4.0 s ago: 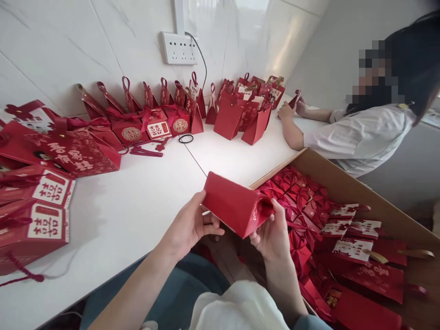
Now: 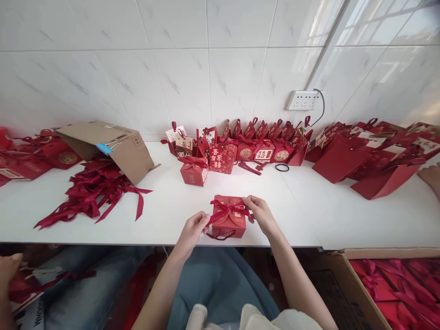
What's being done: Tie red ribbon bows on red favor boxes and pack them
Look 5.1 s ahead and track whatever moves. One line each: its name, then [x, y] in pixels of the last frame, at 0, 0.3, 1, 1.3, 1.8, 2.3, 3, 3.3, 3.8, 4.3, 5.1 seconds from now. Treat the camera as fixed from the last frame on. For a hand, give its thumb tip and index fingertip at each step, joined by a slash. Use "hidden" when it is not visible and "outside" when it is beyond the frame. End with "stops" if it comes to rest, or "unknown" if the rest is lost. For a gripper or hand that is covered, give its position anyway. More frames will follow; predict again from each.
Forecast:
red favor box with dark red cord handle: [228, 218] [236, 213] [237, 217] [236, 216] [239, 216] [240, 216] [240, 216] [240, 216] [238, 218] [235, 216] [234, 214]
red satin ribbon: [228, 209] [233, 205] [236, 163] [239, 200] [243, 211] [241, 212] [241, 212] [240, 210] [234, 212] [222, 197] [218, 198]
left hand: [210, 214]/[204, 226] [175, 216]/[169, 229] [222, 143]/[236, 145] [176, 160]/[179, 162] [233, 203]/[233, 205] [229, 201]/[231, 203] [233, 202]/[233, 203] [229, 199]/[230, 200] [223, 197]/[228, 200] [196, 196]/[198, 190] [191, 192]/[188, 194]
right hand: [243, 195]/[248, 207] [289, 190]/[290, 200] [253, 130]/[244, 151] [267, 182]/[268, 195] [244, 201]/[239, 205] [244, 203]/[242, 204] [244, 204]/[243, 203] [243, 206]/[241, 204] [238, 206]/[238, 206] [242, 205]/[248, 203] [270, 177]/[267, 177]

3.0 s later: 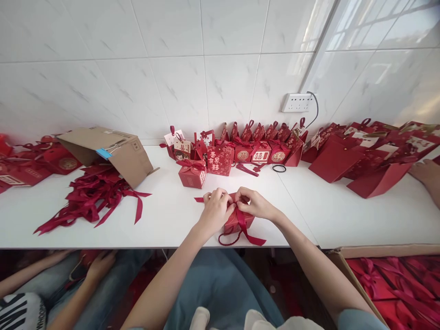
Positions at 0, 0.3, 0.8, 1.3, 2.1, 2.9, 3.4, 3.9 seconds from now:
red favor box with dark red cord handle: [237, 217] [237, 217] [235, 219] [232, 217] [230, 216] [229, 219] [225, 222] [224, 226]
red satin ribbon: [239, 214] [238, 211] [232, 214] [221, 199] [216, 200] [215, 193] [222, 164] [225, 154]
left hand: [230, 204]/[230, 205] [226, 200]/[227, 202] [220, 199]/[225, 201] [194, 198]/[196, 193] [189, 194]/[186, 196] [206, 162]/[201, 170] [216, 163]/[218, 157] [228, 163]/[226, 158]
right hand: [241, 205]/[240, 204] [240, 207]/[238, 206] [235, 207]/[235, 207] [239, 206]/[244, 204] [265, 179]/[262, 178] [248, 155]/[276, 129] [229, 160]/[229, 157] [225, 155]/[229, 156]

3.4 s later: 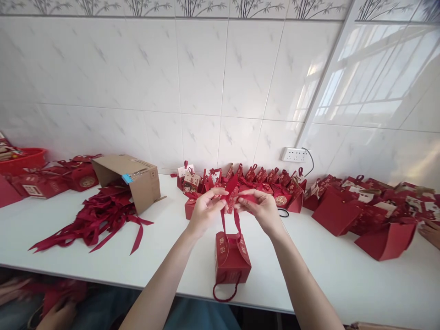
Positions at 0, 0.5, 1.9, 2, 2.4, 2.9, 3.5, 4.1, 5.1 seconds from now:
red favor box with dark red cord handle: [232, 258] [232, 259] [238, 254] [240, 253] [244, 249] [246, 253] [240, 253] [237, 254] [242, 252]
red satin ribbon: [231, 202] [235, 194] [229, 198] [228, 196] [229, 194] [229, 197] [225, 209] [226, 204] [231, 201]
left hand: [226, 200]/[228, 195] [237, 201]/[235, 197] [230, 195]/[229, 198] [230, 195]/[228, 197] [232, 197]/[229, 201] [229, 197]/[227, 202] [226, 200]/[224, 204] [229, 208]/[231, 212] [227, 202]/[225, 201]
right hand: [238, 199]/[238, 196] [235, 194]/[238, 195] [236, 192]/[239, 191] [233, 191]/[235, 188] [234, 192]/[237, 195] [241, 197]/[243, 200] [240, 233]/[240, 238] [229, 217]/[229, 214] [240, 202]/[234, 194]

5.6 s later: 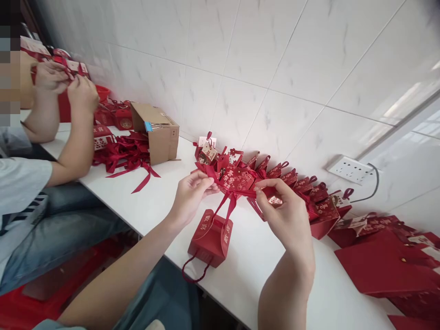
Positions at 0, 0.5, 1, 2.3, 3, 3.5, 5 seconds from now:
red favor box with dark red cord handle: [211, 237] [211, 237] [211, 238] [213, 237] [213, 239] [213, 238] [196, 238]
red satin ribbon: [232, 194] [226, 204] [218, 218] [221, 225] [221, 225] [221, 225] [199, 229]
left hand: [214, 178]/[209, 185] [197, 181]/[192, 187] [178, 192]/[172, 199] [203, 214]/[205, 213] [206, 217]/[196, 226] [204, 218]/[193, 226] [184, 220]/[174, 229]
right hand: [258, 191]/[255, 189] [265, 210]/[264, 208] [283, 230]/[279, 226] [245, 225]/[247, 224] [236, 230]/[240, 236] [238, 230]/[237, 233] [213, 233]/[220, 246]

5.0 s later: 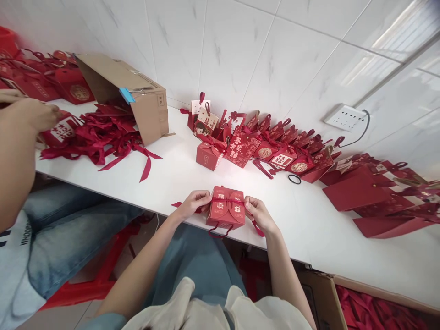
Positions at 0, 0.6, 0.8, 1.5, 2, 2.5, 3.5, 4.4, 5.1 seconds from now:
left hand: [214, 197]/[203, 206] [214, 197]/[203, 205] [212, 197]/[202, 206] [216, 199]/[206, 208] [215, 198]/[206, 211] [215, 199]/[205, 211] [175, 185]/[169, 190] [225, 192]/[223, 196] [232, 188]/[234, 198]
right hand: [244, 201]/[248, 209] [245, 203]/[247, 211] [249, 200]/[247, 215] [247, 199]/[251, 214] [245, 202]/[244, 215] [246, 201]/[245, 215] [244, 205]/[240, 209] [233, 196]/[234, 192] [232, 196]/[228, 196]

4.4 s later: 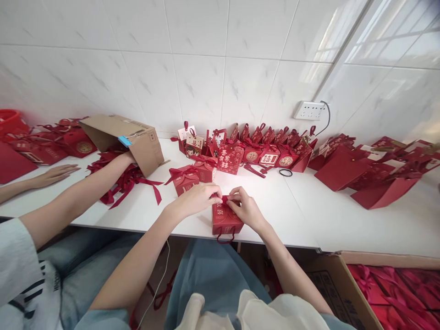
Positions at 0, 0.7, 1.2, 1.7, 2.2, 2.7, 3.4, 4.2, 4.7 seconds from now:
left hand: [220, 199]/[220, 203] [225, 193]/[229, 202] [223, 192]/[223, 194] [217, 200]/[220, 202] [225, 206]/[226, 205] [227, 202]/[227, 208] [225, 199]/[226, 206] [224, 198]/[226, 207] [216, 202]/[216, 209]
right hand: [229, 201]/[229, 197] [228, 201]/[225, 202] [227, 202]/[233, 201] [229, 199]/[232, 202] [231, 198]/[233, 200] [231, 198]/[232, 200] [232, 206]/[230, 204] [232, 204]/[231, 209] [239, 204]/[239, 208]

